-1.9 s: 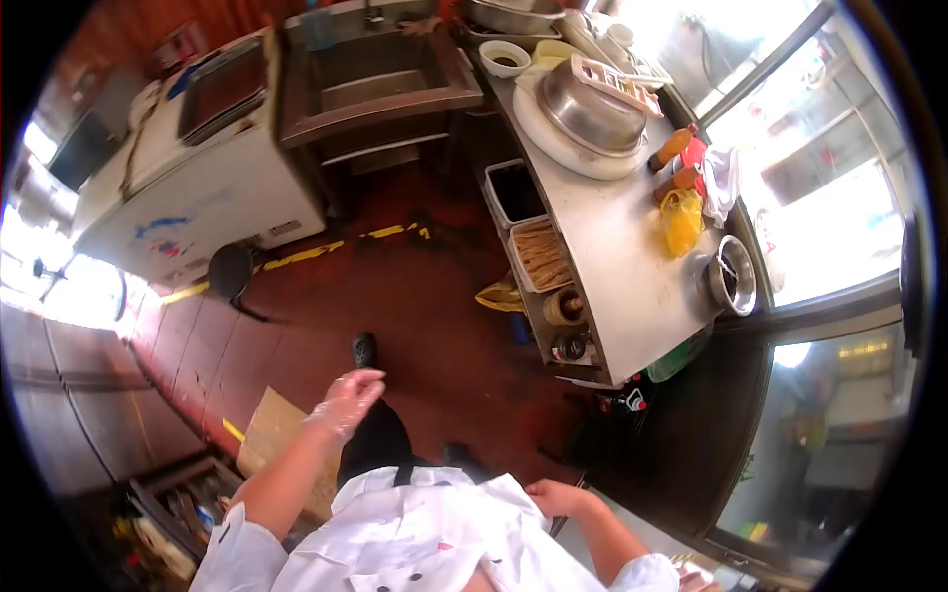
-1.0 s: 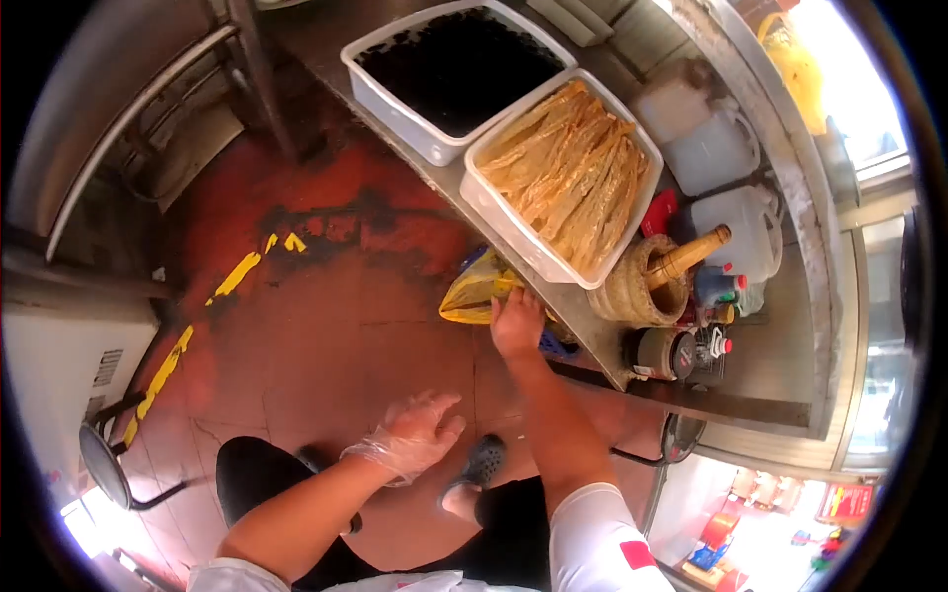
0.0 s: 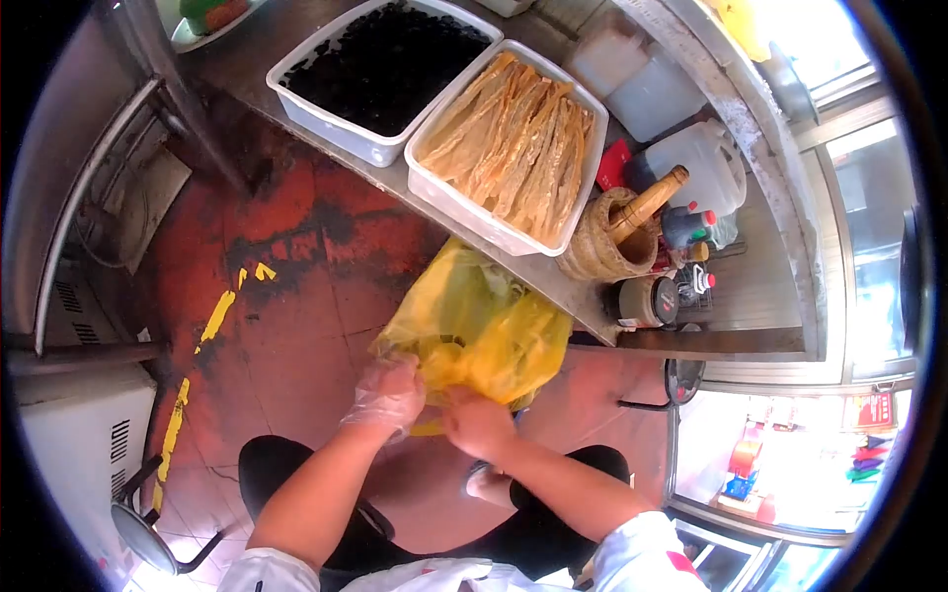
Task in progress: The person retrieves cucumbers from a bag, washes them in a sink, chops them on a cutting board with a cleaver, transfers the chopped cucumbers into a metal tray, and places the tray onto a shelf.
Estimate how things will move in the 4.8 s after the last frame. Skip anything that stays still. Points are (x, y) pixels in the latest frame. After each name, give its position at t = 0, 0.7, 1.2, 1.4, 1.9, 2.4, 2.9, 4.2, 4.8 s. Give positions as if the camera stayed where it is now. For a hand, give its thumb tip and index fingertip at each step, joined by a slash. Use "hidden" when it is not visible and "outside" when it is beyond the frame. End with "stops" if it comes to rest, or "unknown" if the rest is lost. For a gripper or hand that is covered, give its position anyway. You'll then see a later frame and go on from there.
large yellow plastic bag: (474, 334) (491, 342) (551, 371) (550, 377) (550, 378) (545, 377) (499, 375) (512, 354) (512, 354)
long green cucumber: hidden hidden hidden hidden (495, 328) (481, 343) (482, 321) outside hidden
long green cucumber: hidden hidden hidden hidden hidden hidden (497, 330) outside hidden
left hand: (417, 378)/(411, 366) (470, 372)/(468, 350) (464, 352)/(439, 334) (446, 361)/(426, 341) (504, 357)/(492, 347) (496, 367)/(478, 343) (502, 361)/(482, 349) unknown
right hand: (448, 414)/(452, 394) (613, 344)/(617, 326) (660, 391)/(676, 334) (660, 387)/(677, 328) (653, 380)/(669, 327) (630, 394)/(643, 337) (584, 357)/(602, 316) (642, 563)/(635, 555) outside

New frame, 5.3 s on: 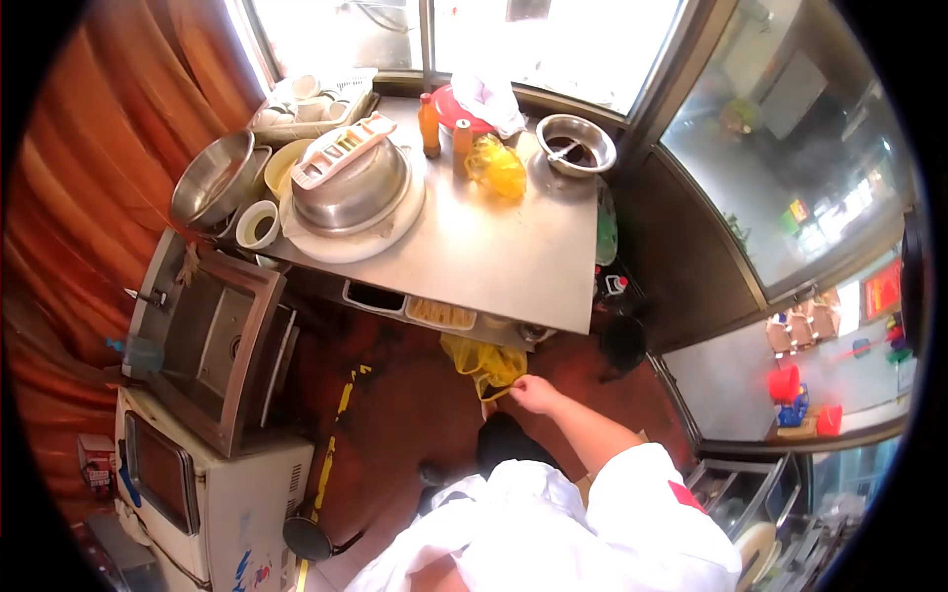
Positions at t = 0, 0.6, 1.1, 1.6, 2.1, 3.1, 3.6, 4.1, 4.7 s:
long green cucumber: hidden (370, 472) (386, 461) (386, 502) (239, 405) (213, 345) (238, 339) (241, 332) (216, 341)
long green cucumber: hidden (383, 463) (403, 448) (392, 491) (237, 389) (207, 340) (231, 333) (230, 327) (208, 317)
left hand: (370, 506)/(370, 507) (391, 489)/(392, 493) (407, 479)/(408, 484) (408, 515)/(410, 517) (275, 442)/(273, 440) (183, 368)/(183, 369) (172, 296)/(167, 294) (226, 376)/(227, 376) (192, 334)/(198, 342)
right hand: (511, 394)/(515, 390) (557, 303)/(569, 271) (560, 305)/(574, 276) (561, 309)/(572, 279) (391, 340)/(379, 305) (220, 326)/(224, 317) (235, 343)/(243, 345) (230, 342)/(235, 342) (202, 322)/(205, 330)

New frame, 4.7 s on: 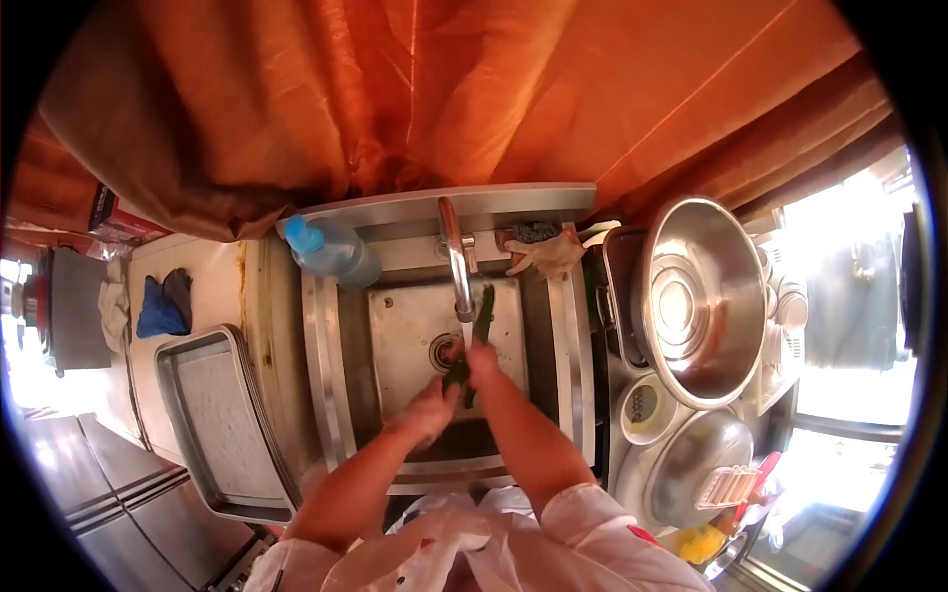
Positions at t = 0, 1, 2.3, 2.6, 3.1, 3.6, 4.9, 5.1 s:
long green cucumber: (456, 376) (467, 392) (439, 407) (326, 416) (232, 446) stops
long green cucumber: (480, 337) (475, 330) (467, 361) (479, 349) (487, 334) (499, 338) (451, 352) (448, 401)
left hand: (455, 387)/(444, 382) (437, 443)/(431, 445) (407, 488)/(381, 464) (303, 525)/(278, 501) (256, 507)/(223, 487) (458, 324)/(472, 330) (433, 400)/(425, 402) (415, 438)/(416, 449)
right hand: (467, 328)/(458, 338) (482, 324)/(475, 328) (461, 331)/(459, 343) (469, 354)/(484, 356) (466, 367)/(482, 367) (503, 332)/(488, 357) (439, 338)/(427, 351) (487, 316)/(476, 321)

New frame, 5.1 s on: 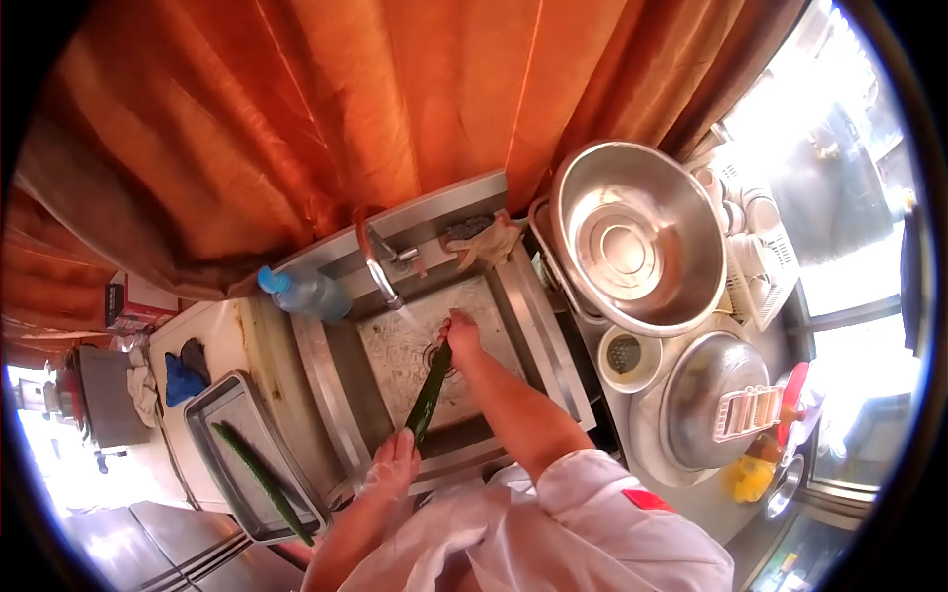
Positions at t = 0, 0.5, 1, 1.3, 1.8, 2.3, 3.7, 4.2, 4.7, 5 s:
long green cucumber: (262, 478) (262, 478) (262, 478) (262, 478) (262, 478) (262, 478) (232, 457) (405, 447) (422, 538) outside
long green cucumber: (430, 392) (414, 412) (395, 410) (393, 413) (389, 414) (300, 430) (250, 449) (408, 437) (433, 527) outside
left hand: (402, 428)/(410, 440) (384, 457)/(407, 464) (361, 461)/(386, 468) (356, 466)/(374, 483) (355, 472)/(373, 480) (279, 508)/(290, 508) (285, 514)/(246, 493) (425, 500)/(414, 478) (473, 576)/(443, 561) outside
right hand: (450, 312)/(442, 319) (437, 319)/(429, 330) (422, 333)/(416, 337) (421, 328)/(416, 335) (420, 336)/(415, 340) (424, 338)/(422, 340) (465, 374)/(463, 362) (475, 442)/(475, 434) (508, 414)/(499, 394) (487, 482)/(474, 470)

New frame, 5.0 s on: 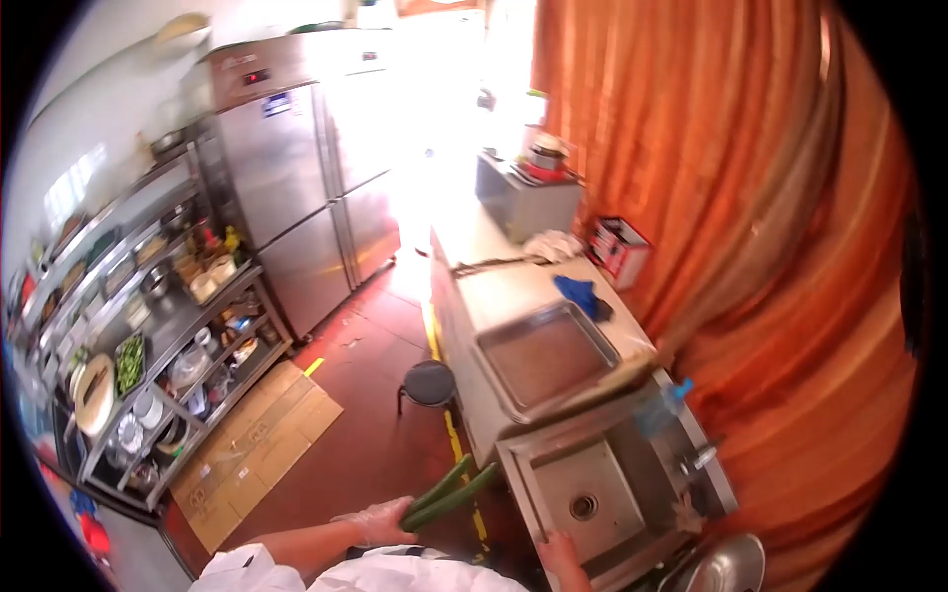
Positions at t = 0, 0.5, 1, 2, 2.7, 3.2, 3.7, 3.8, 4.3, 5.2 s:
long green cucumber: (438, 490) (196, 531) (155, 545) (75, 411) (79, 396) (82, 378) (81, 387) (80, 388) (80, 391) (74, 393)
long green cucumber: (453, 499) (210, 529) (157, 537) (78, 400) (78, 400) (83, 375) (82, 384) (80, 384) (79, 386) (71, 386)
steel cleaver: (93, 386) (93, 386) (93, 386) (91, 389) (90, 365) (102, 363) (91, 364) (90, 365) (78, 361) (100, 366)
left hand: (415, 538)/(413, 512) (211, 550)/(204, 550) (174, 550)/(178, 552) (84, 408)/(81, 412) (82, 399)/(82, 394) (86, 382)/(85, 380) (86, 392)/(82, 390) (85, 393)/(81, 391) (86, 394)/(82, 393) (89, 374)/(86, 370)
right hand: (538, 545)/(547, 535) (371, 487)/(375, 487) (254, 426)/(260, 428) (98, 377)/(94, 376) (94, 362)/(93, 358) (100, 369)/(107, 371) (89, 366)/(95, 368) (88, 366)/(95, 368) (76, 362)/(82, 363) (98, 369)/(104, 372)

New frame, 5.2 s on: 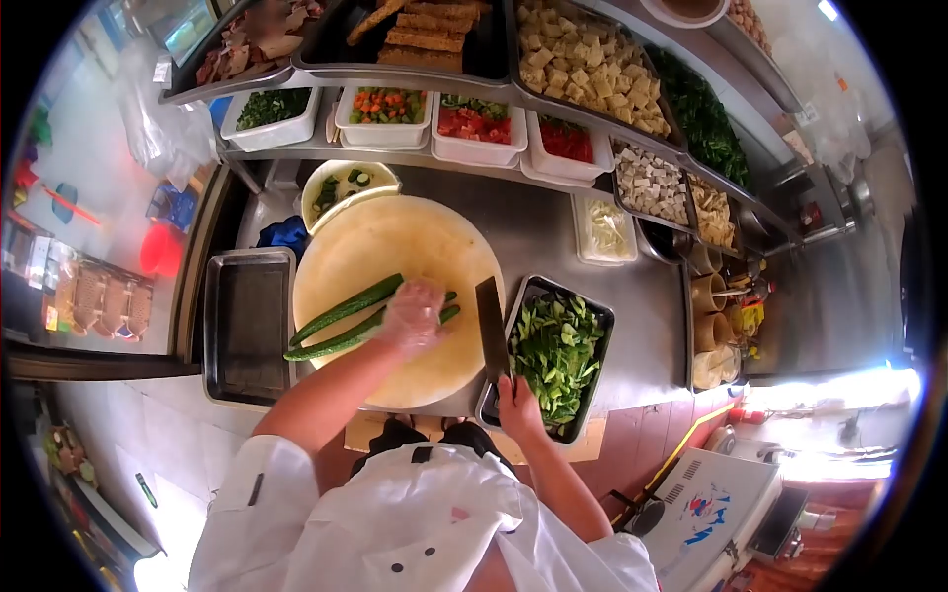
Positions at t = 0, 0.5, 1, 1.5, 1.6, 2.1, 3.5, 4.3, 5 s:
long green cucumber: (355, 336) (355, 336) (352, 331) (360, 300) (355, 301) (412, 383) (381, 362) (372, 359) (390, 355)
long green cucumber: (348, 308) (348, 308) (348, 305) (366, 273) stops
steel cleaver: (492, 330) (496, 331) (497, 329) (488, 337) (488, 344) (510, 373) (457, 354) (385, 358) (352, 356)
cut cucumber ends: (447, 306) (372, 193) (337, 184) (337, 184) (337, 184) hidden hidden hidden hidden
left hand: (444, 322)/(436, 295) (384, 207)/(374, 193) (350, 348)/(333, 302) (342, 315)/(333, 296) (328, 319)/(319, 305) (363, 397)/(358, 382) (330, 364)/(338, 350) (319, 363)/(321, 349) (271, 341)/(268, 319)
right hand: (503, 379)/(509, 384) (503, 380)/(508, 387) (500, 379)/(503, 390) (490, 387)/(490, 383) (494, 395)/(493, 384) (506, 409)/(511, 387) (437, 429)/(461, 397) (371, 430)/(382, 398) (354, 432)/(357, 396)

